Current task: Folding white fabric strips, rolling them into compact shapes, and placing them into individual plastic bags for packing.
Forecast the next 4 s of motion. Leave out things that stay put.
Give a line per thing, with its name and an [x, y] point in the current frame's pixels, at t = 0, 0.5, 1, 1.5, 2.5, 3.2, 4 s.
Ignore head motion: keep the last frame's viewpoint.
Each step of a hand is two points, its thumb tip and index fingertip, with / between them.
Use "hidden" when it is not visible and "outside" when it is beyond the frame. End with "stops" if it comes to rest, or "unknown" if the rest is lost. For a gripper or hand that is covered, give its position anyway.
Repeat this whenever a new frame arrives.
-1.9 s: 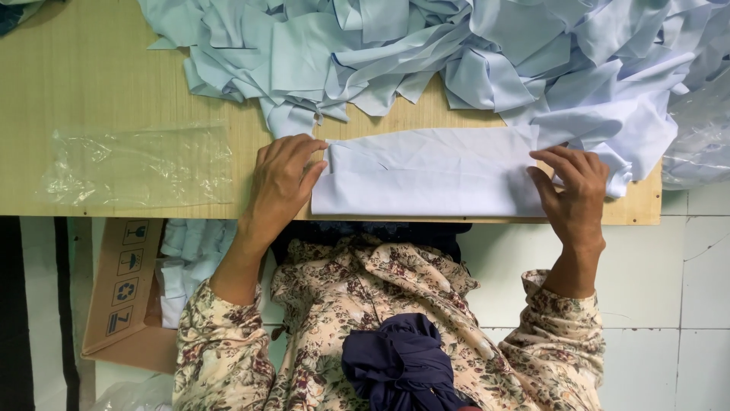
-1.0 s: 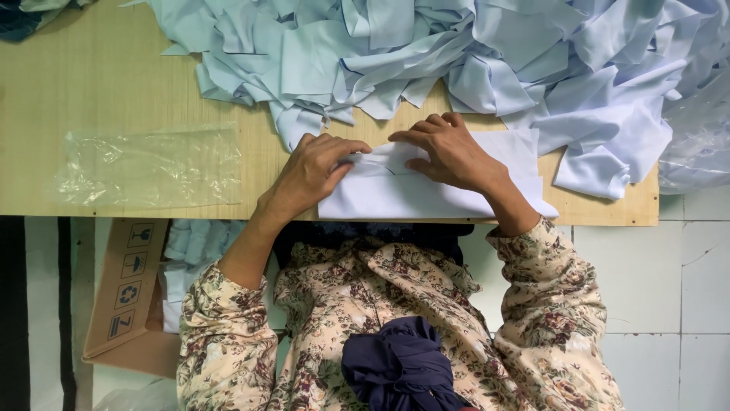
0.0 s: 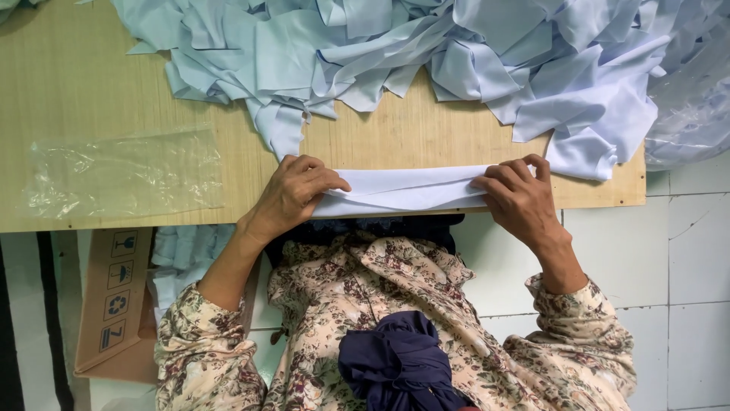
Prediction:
white fabric strip: [416, 190] [421, 192] [422, 191] [416, 195] [416, 195] [410, 196] [401, 195]
left hand: [329, 185]/[343, 186] [329, 183]/[341, 188] [332, 183]/[339, 191] [328, 187]/[334, 197] [446, 189]/[454, 181] [455, 192]/[461, 176] [447, 188]/[460, 174]
right hand: [483, 185]/[475, 179] [515, 187]/[513, 190] [532, 185]/[525, 185] [494, 173]/[490, 176] [513, 166]/[515, 160] [497, 182]/[501, 176] [463, 182]/[469, 178]

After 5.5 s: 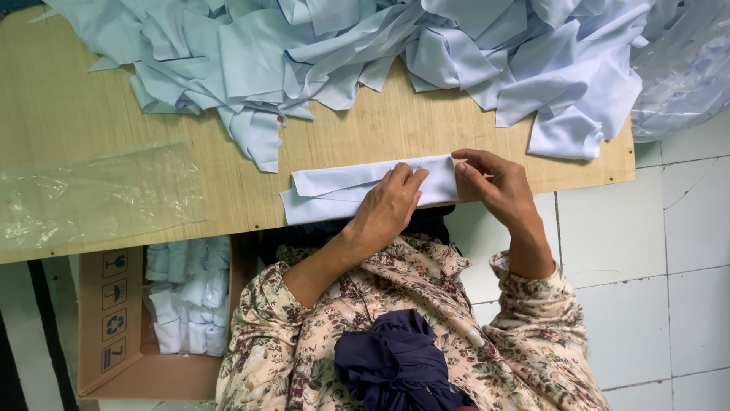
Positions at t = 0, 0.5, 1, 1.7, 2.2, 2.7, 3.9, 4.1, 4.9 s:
white fabric strip: [371, 190] [365, 191] [357, 191] [355, 190] [404, 174] [411, 170] stops
left hand: [417, 190]/[424, 170] [416, 189]/[420, 164] [418, 172]/[416, 161] [406, 169]/[412, 146] [383, 171]/[380, 153] [374, 179]/[371, 176] [406, 176]/[425, 151] [406, 175]/[420, 147] [407, 175]/[410, 138]
right hand: [457, 167]/[454, 156] [431, 192]/[446, 170] [424, 201]/[426, 176] [407, 187]/[428, 178] [450, 157]/[461, 147] [463, 146]/[473, 140] [445, 159]/[434, 147] [447, 166]/[431, 151] [427, 163]/[443, 147]

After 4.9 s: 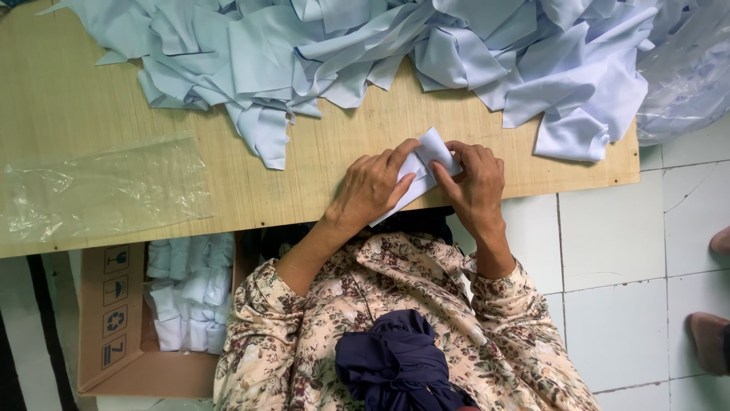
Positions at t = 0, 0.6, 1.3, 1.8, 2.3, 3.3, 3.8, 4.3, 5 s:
white fabric strip: [415, 175] [414, 174] [415, 173] [400, 181] [403, 182] [407, 179] [372, 196] [279, 230] [242, 240]
clear plastic packing bag: [107, 188] [107, 188] [107, 188] [107, 188] [107, 188] [107, 188] [107, 188] [101, 193] [149, 238]
left hand: [410, 174]/[414, 137] [403, 185]/[409, 168] [405, 189]/[411, 180] [405, 191]/[400, 166] [396, 173]/[393, 149] [393, 200]/[400, 178] [374, 201]/[374, 191] [203, 179]/[182, 173] [236, 206]/[232, 201]
right hand: [431, 162]/[447, 147] [434, 152]/[434, 139] [420, 165]/[435, 136] [409, 167]/[413, 163] [412, 189]/[406, 176] [420, 198]/[416, 184] [396, 198]/[394, 181] [331, 204]/[313, 191] [285, 208]/[279, 183]

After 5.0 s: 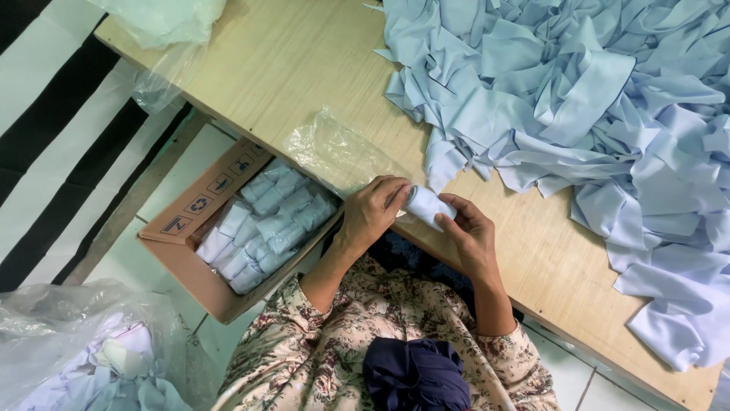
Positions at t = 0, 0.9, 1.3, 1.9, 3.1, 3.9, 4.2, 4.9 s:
white fabric strip: [430, 208] [421, 172] [381, 144] [349, 133] [318, 125] [312, 115] stops
clear plastic packing bag: [346, 160] [355, 145] [345, 150] [347, 145] [350, 158] [335, 142] stops
white fabric strip: hidden hidden hidden hidden hidden outside outside [673, 246]
left hand: [407, 189]/[408, 183] [414, 170]/[421, 146] [412, 171]/[419, 144] [387, 154]/[393, 135] [381, 176]/[367, 127] [578, 239]/[614, 216] [600, 219]/[647, 204] [613, 244]/[663, 229]
right hand: [433, 217]/[441, 199] [428, 180]/[433, 164] [429, 153]/[442, 129] [428, 125]/[416, 112] [430, 157]/[429, 138] [697, 220]/outside [674, 224]/[684, 211] [621, 282]/[624, 270]

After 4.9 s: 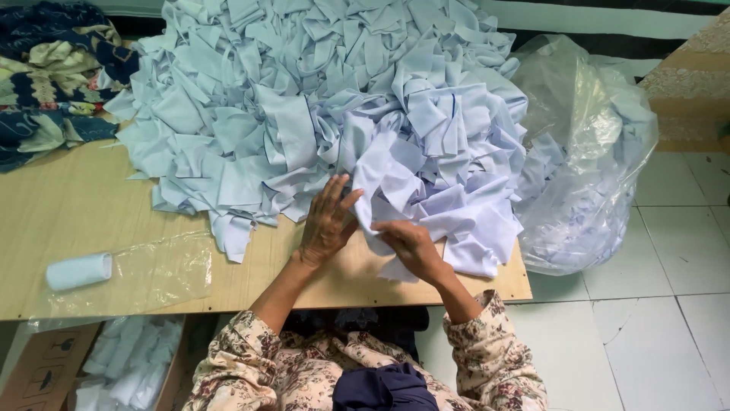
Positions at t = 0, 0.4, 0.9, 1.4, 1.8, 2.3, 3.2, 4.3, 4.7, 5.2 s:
white fabric strip: [383, 194] [364, 256] [344, 262] [339, 260] [331, 262] [329, 261] [326, 267] [357, 256] [351, 257] [342, 265]
left hand: [362, 216]/[364, 189] [322, 262]/[328, 248] [296, 288]/[289, 263] [276, 243]/[276, 245] [252, 241]/[254, 240] [259, 245]/[254, 246] [290, 303]/[294, 296] [300, 257]/[300, 245] [296, 256]/[296, 246] [274, 285]/[266, 295]
right hand: [381, 236]/[374, 228] [421, 257]/[410, 240] [389, 264]/[391, 242] [395, 255]/[395, 243] [397, 246]/[397, 239] [397, 230]/[402, 227] [390, 290]/[380, 283] [418, 244]/[422, 243] [329, 277]/[324, 265] [302, 279]/[297, 258]

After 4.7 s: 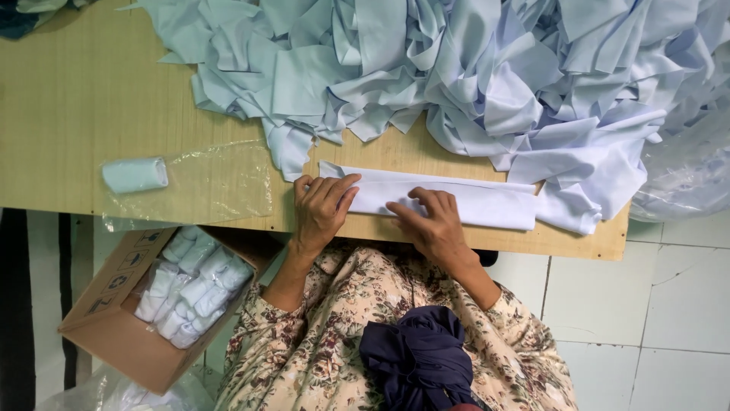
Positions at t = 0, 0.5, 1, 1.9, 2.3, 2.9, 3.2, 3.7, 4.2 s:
white fabric strip: [424, 198] [411, 204] [424, 203] [448, 202] [458, 205] [459, 205] [460, 205] [463, 207] [458, 219]
left hand: [357, 185]/[358, 175] [329, 214]/[319, 221] [342, 206]/[335, 206] [408, 226]/[406, 218] [422, 220]/[423, 183] [425, 227]/[431, 196] [422, 224]/[433, 204] [420, 194]/[428, 175] [417, 214]/[423, 195]
right hand: [393, 214]/[389, 200] [361, 213]/[358, 187] [361, 211]/[358, 183] [410, 206]/[414, 162] [440, 220]/[449, 170] [464, 217]/[471, 181] [443, 231]/[445, 206] [455, 230]/[453, 221] [506, 207]/[515, 202]

